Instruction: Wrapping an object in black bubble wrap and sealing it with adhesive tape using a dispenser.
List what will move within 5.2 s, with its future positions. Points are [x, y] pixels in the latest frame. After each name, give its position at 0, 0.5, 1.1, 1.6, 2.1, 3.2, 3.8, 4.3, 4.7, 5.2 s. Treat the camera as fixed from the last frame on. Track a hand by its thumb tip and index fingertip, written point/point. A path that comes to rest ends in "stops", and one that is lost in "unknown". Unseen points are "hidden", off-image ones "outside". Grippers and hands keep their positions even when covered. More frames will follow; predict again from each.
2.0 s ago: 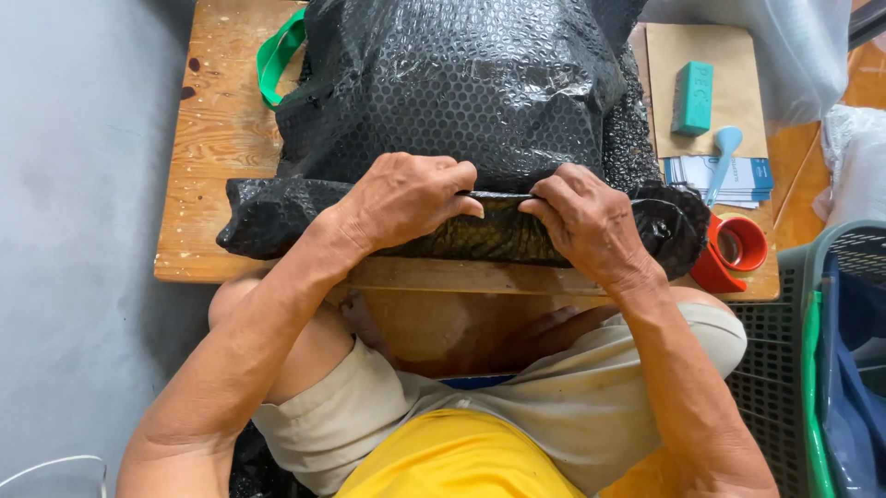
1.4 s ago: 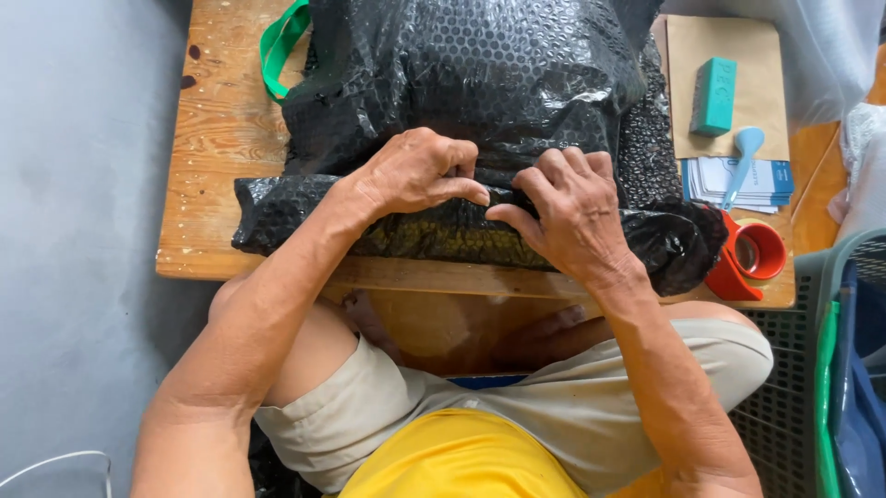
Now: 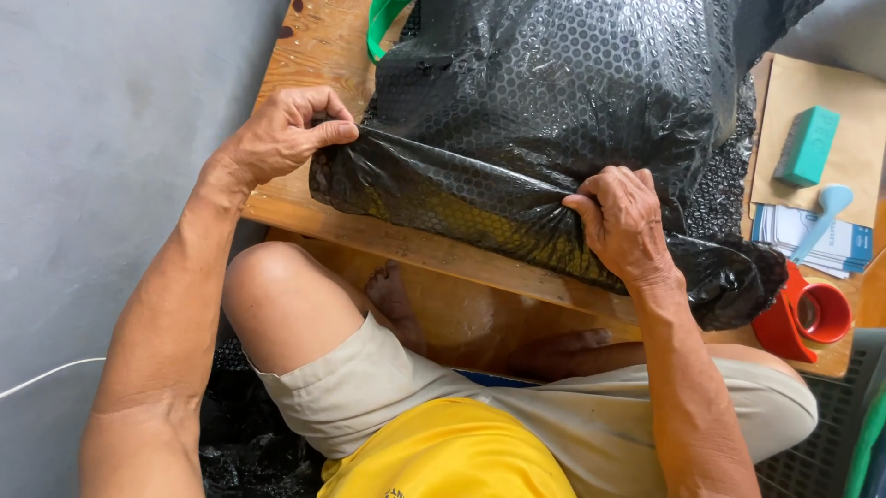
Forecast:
black bubble wrap sheet: [533, 152] [549, 143] [569, 153] [569, 156] [570, 156] [563, 150] [565, 149] [569, 156] [571, 151] [572, 142]
left hand: [352, 132]/[348, 135] [591, 208]/[578, 191] [584, 217]/[577, 192] [577, 215]/[574, 192] [585, 211]/[579, 189] [599, 217]/[578, 199] [544, 226]/[550, 201] [553, 190]/[528, 165] [554, 188]/[525, 169] [547, 194]/[520, 173]
right hand: [563, 193]/[586, 198] [560, 194]/[582, 196] [690, 314]/[762, 242] [747, 335]/[811, 293] [733, 287]/[734, 273] [589, 224]/[607, 220] [600, 237]/[613, 219] [603, 203]/[639, 207] [601, 207]/[648, 211] [574, 188]/[648, 100]

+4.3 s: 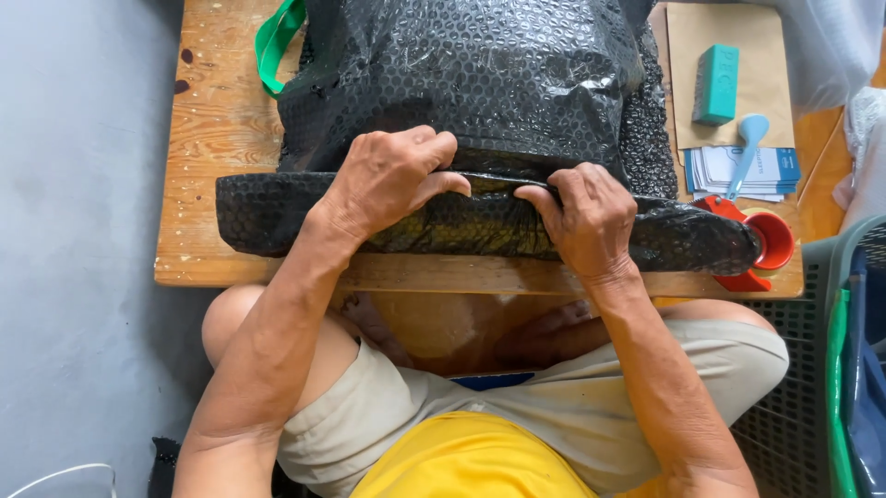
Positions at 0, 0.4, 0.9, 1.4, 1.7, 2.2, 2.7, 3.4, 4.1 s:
black bubble wrap sheet: [473, 149] [474, 144] [475, 135] [468, 134] [464, 141] [455, 141] [462, 147] [458, 144] [455, 154]
left hand: [468, 186]/[436, 169] [469, 184]/[434, 173] [466, 191]/[435, 177] [472, 190]/[441, 181] [470, 193]/[442, 180] [451, 202]/[417, 186] [316, 201]/[306, 183] [192, 212]/[198, 172] [247, 255]/[229, 232]
right hand: [518, 188]/[555, 183] [518, 192]/[565, 184] [487, 180]/[534, 76] [506, 140]/[532, 69] [486, 217]/[509, 171] [467, 214]/[465, 164] [466, 213]/[463, 162] [468, 206]/[473, 155] [469, 207]/[470, 154]

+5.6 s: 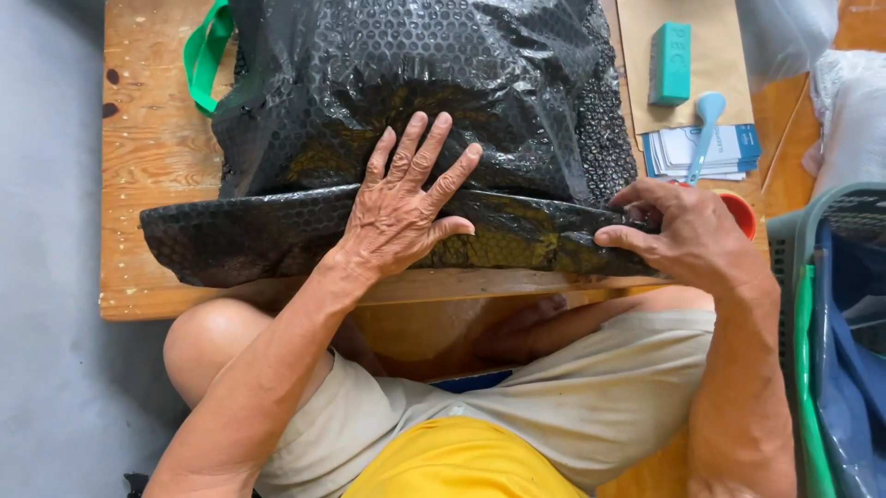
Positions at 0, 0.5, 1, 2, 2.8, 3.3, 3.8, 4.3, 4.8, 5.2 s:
black bubble wrap sheet: [413, 152] [410, 152] [412, 150] [415, 159] [405, 166] [412, 179] [415, 213] [408, 291] [420, 310] [407, 305]
left hand: [477, 229]/[477, 154] [478, 227]/[484, 161] [479, 229]/[484, 162] [469, 251]/[462, 259] [482, 258]/[480, 247] [489, 275]/[476, 275] [458, 347]/[446, 288] [342, 384]/[337, 368] [296, 441]/[303, 415] [289, 434]/[294, 414]
right hand: [603, 239]/[620, 205] [657, 182]/[622, 208] [630, 201]/[619, 195] [643, 199]/[635, 175] [561, 256]/[538, 236] [583, 256]/[562, 237] [567, 348]/[546, 331] [568, 407]/[548, 384] [582, 412]/[569, 405] [570, 393]/[565, 386]

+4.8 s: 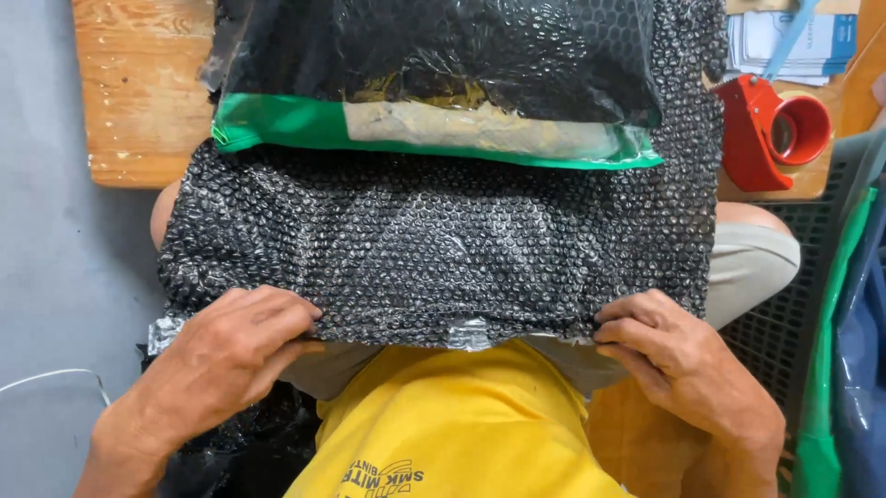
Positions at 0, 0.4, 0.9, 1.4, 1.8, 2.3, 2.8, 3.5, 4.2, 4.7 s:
black bubble wrap sheet: [450, 221] [433, 213] [436, 219] [441, 213] [436, 203] [460, 206] [459, 211] [444, 220] [456, 207] [462, 213]
left hand: [302, 349]/[310, 324] [295, 339]/[299, 319] [307, 335]/[313, 331] [529, 321]/[526, 320] [554, 272]/[539, 247] [555, 321]/[545, 293] [401, 337]/[408, 318] [366, 345]/[380, 327] [496, 331]/[483, 318] [498, 337]/[485, 338]
right hand: [617, 353]/[604, 344] [604, 330]/[600, 322] [583, 374]/[581, 364] [557, 370]/[573, 349] [542, 318]/[549, 325] [556, 355]/[554, 351] [608, 357]/[605, 323] [657, 342]/[645, 329] [668, 349]/[653, 336] [660, 344]/[650, 331]

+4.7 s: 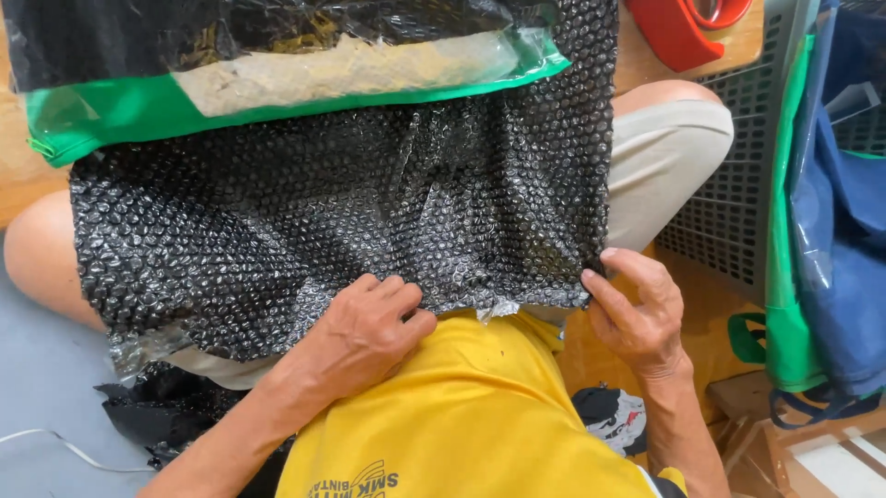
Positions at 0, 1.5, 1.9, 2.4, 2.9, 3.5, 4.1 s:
left hand: [426, 320]/[412, 325] [501, 248]/[495, 257] [497, 234]/[506, 230] [482, 307]/[495, 241] [559, 269]/[573, 220] [540, 325]/[576, 252] [209, 380]/[205, 333]
right hand: [596, 284]/[583, 274] [568, 251]/[567, 243] [617, 220]/[594, 210] [620, 259]/[616, 242] [573, 299]/[594, 270] [580, 322]/[583, 259] [572, 318]/[575, 298]

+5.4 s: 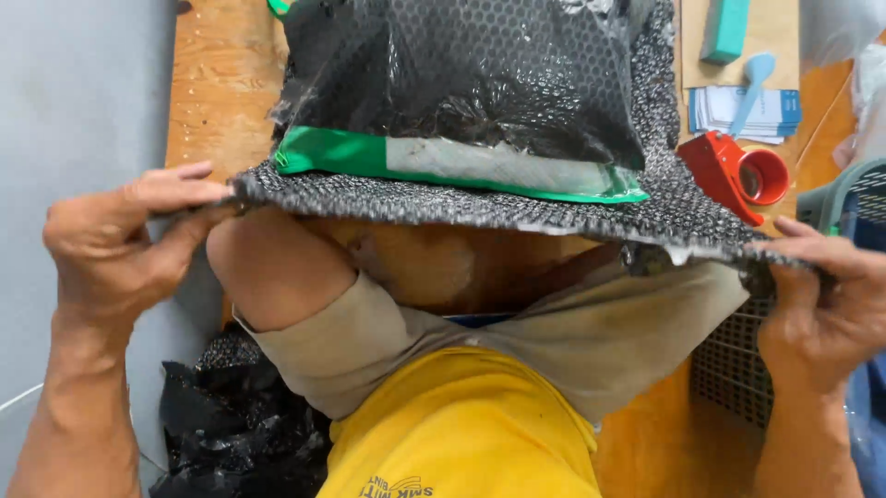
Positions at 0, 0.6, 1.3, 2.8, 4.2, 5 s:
black bubble wrap sheet: [478, 187] [486, 63] [487, 80] [489, 68] [487, 61] [480, 72]
left hand: [225, 209]/[216, 192] outside outside [460, 14]/outside outside [319, 28]/[276, 10]
right hand: [781, 252]/[777, 253] [758, 49]/[766, 44] [701, 58]/[706, 48] [685, 49]/[686, 47] [458, 93]/[481, 7] [669, 50]/[725, 9]

